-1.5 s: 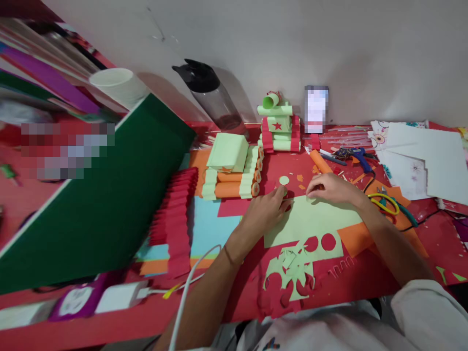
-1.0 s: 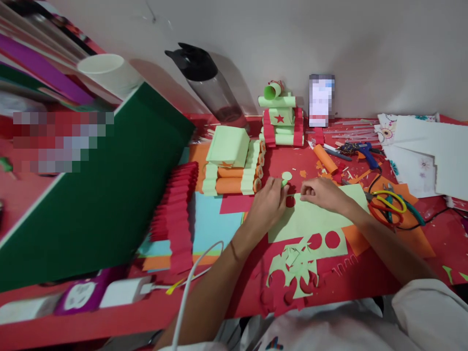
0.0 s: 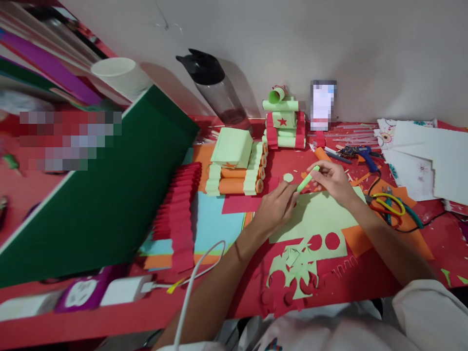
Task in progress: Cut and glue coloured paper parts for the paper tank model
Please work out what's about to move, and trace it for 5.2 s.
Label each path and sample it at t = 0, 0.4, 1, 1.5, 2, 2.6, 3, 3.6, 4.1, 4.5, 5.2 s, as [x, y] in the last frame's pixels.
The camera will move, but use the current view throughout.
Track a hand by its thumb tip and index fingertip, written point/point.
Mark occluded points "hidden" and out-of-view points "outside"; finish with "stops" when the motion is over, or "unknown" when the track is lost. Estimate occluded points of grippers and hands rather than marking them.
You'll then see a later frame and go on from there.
light green pen: [307, 179] [315, 184] [333, 169] [321, 186] [322, 189] stops
left hand: [295, 194]/[299, 191] [299, 197]/[300, 193] [285, 188]/[287, 176] [309, 222]/[309, 208] [307, 226]/[308, 209] [309, 227]/[308, 211] [309, 226]/[308, 210] [309, 225]/[308, 209] [307, 221]/[308, 210] [301, 215]/[307, 210] [289, 213]/[301, 201]
right hand: [307, 173]/[308, 173] [294, 191]/[297, 187] [323, 160]/[321, 164] [308, 188]/[306, 187] [308, 191]/[308, 193] [309, 196]/[311, 198] [310, 196]/[314, 198] [312, 195]/[314, 198] [313, 197]/[315, 200] stops

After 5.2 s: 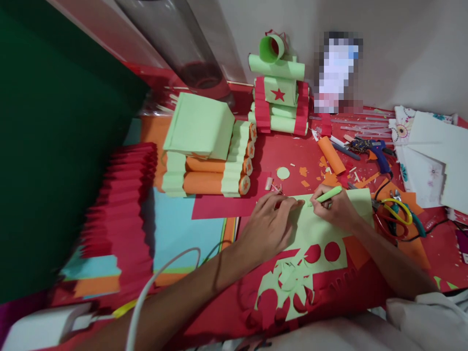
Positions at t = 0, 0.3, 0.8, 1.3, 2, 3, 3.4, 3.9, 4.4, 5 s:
light green pen: [327, 195] [326, 197] [324, 197] [325, 195] [322, 199] [319, 202] [320, 201] [318, 203] [319, 203] [325, 205]
right hand: [313, 204]/[313, 206] [313, 204]/[313, 207] [311, 204]/[312, 209] [311, 204]/[311, 207] [308, 206]/[307, 210] [305, 210]/[304, 209] [306, 209]/[304, 207] [304, 210]/[301, 208] [304, 210]/[301, 208] [313, 198]/[306, 200]

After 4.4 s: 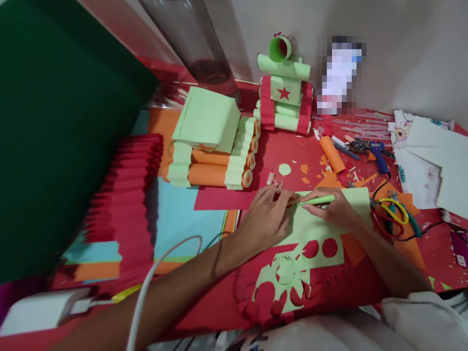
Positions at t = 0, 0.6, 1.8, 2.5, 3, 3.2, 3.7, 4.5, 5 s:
light green pen: [318, 200] [324, 202] [329, 194] [315, 194] [315, 194] [315, 193] [316, 192] [317, 191] [320, 187]
left hand: [282, 213]/[297, 200] [281, 213]/[296, 202] [301, 224]/[303, 206] [296, 225]/[302, 209] [295, 225]/[302, 207] stops
right hand: [303, 206]/[300, 204] [313, 194]/[306, 196] [311, 192]/[302, 191] [305, 201]/[299, 203] [304, 199]/[298, 201] [305, 197]/[299, 199] [304, 197]/[298, 198] [305, 195]/[300, 196] [306, 192]/[304, 193]

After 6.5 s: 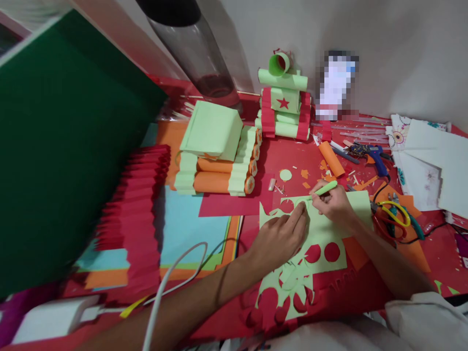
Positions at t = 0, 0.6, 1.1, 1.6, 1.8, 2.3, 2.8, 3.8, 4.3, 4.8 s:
left hand: [300, 224]/[304, 213] [302, 223]/[304, 213] [290, 228]/[306, 222] [291, 222]/[301, 211] [291, 217]/[293, 206] [290, 214]/[292, 198] [275, 202]/[278, 190] [291, 186]/[296, 179] [299, 192]/[303, 184] [304, 196]/[306, 188]
right hand: [311, 198]/[314, 200] [313, 190]/[315, 193] [313, 189]/[312, 190] [315, 187]/[316, 188] [315, 187]/[316, 188] [314, 188]/[317, 195] [314, 187]/[318, 188] [324, 185]/[325, 182] [322, 188]/[322, 181] [314, 199]/[314, 189]

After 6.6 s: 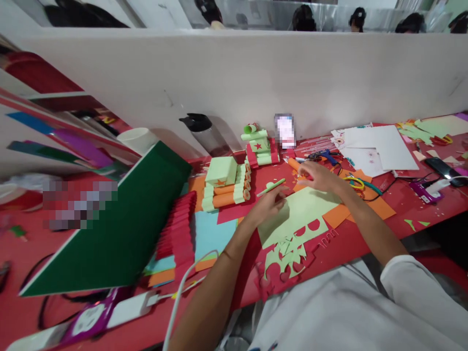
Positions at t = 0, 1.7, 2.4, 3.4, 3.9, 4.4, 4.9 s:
light green pen: [271, 187] [284, 217] stops
light green paper sheet: [298, 210] [238, 166] [250, 164] [257, 165] stops
scissors with yellow and red handles: [352, 182] [291, 191] hidden [297, 187] [293, 187] [288, 186] [287, 187]
left hand: [286, 201]/[289, 193] [257, 173]/[258, 180] [267, 175]/[262, 175] [273, 177]/[269, 176] [273, 176]/[269, 172] stops
right hand: [299, 182]/[300, 178] [288, 195]/[286, 197] unknown

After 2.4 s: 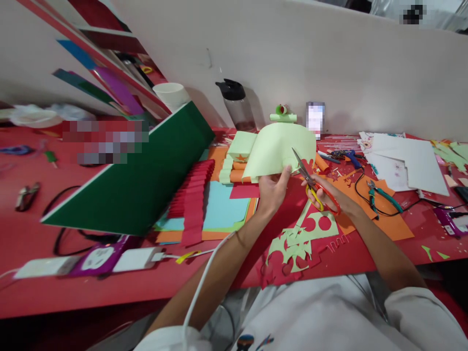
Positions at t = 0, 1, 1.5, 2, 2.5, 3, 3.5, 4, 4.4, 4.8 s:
light green paper sheet: [282, 148] [288, 151] [289, 153] [289, 153] [288, 153] [288, 153] [289, 153] [290, 153] [295, 156] [299, 156]
scissors with yellow and red handles: hidden [324, 184] [319, 183] [315, 182] [314, 182] [315, 182] [315, 183] [317, 184] stops

